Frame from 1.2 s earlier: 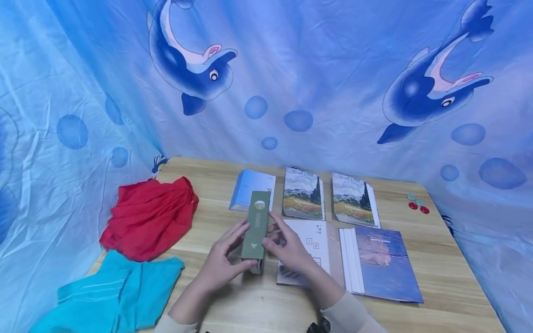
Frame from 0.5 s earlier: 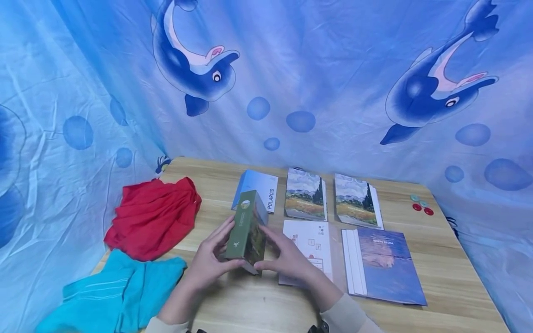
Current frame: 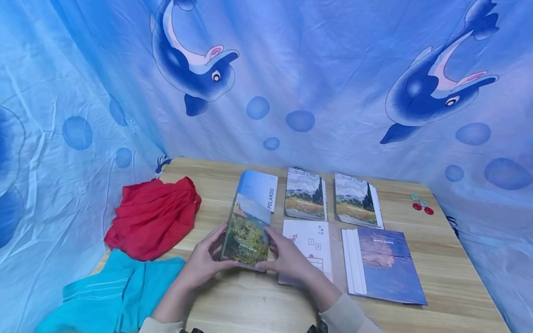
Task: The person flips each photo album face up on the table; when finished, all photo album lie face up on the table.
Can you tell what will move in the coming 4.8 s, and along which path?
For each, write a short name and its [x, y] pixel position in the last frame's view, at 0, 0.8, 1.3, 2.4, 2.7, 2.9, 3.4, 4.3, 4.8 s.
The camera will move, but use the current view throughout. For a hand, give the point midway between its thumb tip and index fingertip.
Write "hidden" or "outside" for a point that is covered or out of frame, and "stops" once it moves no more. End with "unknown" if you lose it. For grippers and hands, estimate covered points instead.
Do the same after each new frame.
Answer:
left hand: [227, 243] [225, 249] [225, 249] [248, 236] [260, 238] [266, 239] [286, 248] [291, 257] [295, 259]
right hand: [254, 246] [253, 255] [253, 257] [298, 234] [309, 235] [315, 237] [327, 243] [325, 255] [324, 256]

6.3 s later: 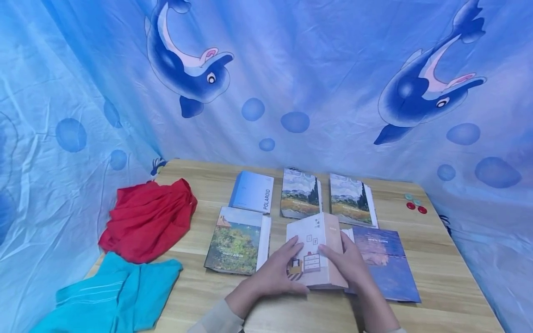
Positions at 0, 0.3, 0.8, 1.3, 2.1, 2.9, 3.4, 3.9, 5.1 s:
pale pink photo album with furniture drawing: [316, 251] [319, 248] [322, 243] [312, 240] [296, 241] [294, 245] [300, 245] [302, 248] [299, 249]
left hand: [302, 268] [306, 267] [313, 260] [307, 252] [290, 254] [283, 254] [286, 255] [284, 261] [285, 249]
right hand: [324, 238] [325, 231] [326, 227] [313, 231] [300, 236] [300, 245] [307, 244] [310, 249] [318, 245]

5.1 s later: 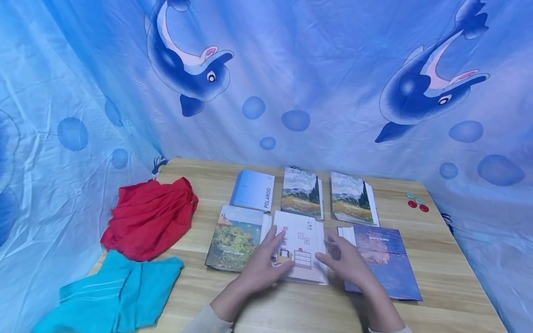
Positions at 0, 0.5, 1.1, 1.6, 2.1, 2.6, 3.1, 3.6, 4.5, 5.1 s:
purple-blue photo album: [378, 262] [378, 262] [378, 262] [378, 262] [378, 262] [376, 263] [377, 264] [377, 262] [378, 253] [368, 248]
left hand: [285, 248] [295, 250] [320, 257] [332, 267] [349, 277] [359, 283] [365, 285] [362, 279] [368, 274] [366, 267]
right hand: [318, 243] [329, 244] [349, 246] [371, 249] [391, 252] [396, 257] [396, 261] [400, 257] [403, 247] [382, 241]

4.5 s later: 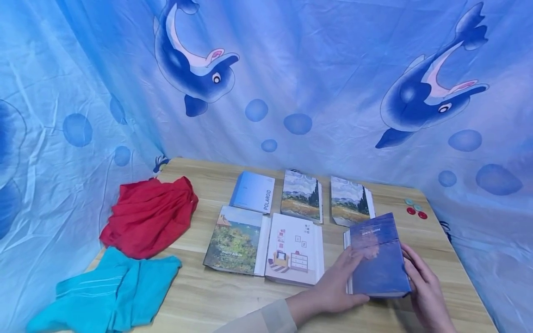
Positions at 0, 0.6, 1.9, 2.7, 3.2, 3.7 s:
purple-blue photo album: [376, 257] [366, 252] [359, 249] [354, 252] [359, 257] [366, 261]
left hand: [366, 278] [364, 271] [353, 263] [346, 258] [346, 265] [349, 268]
right hand: [401, 252] [380, 245] [367, 248] [368, 256] [373, 260] [382, 261]

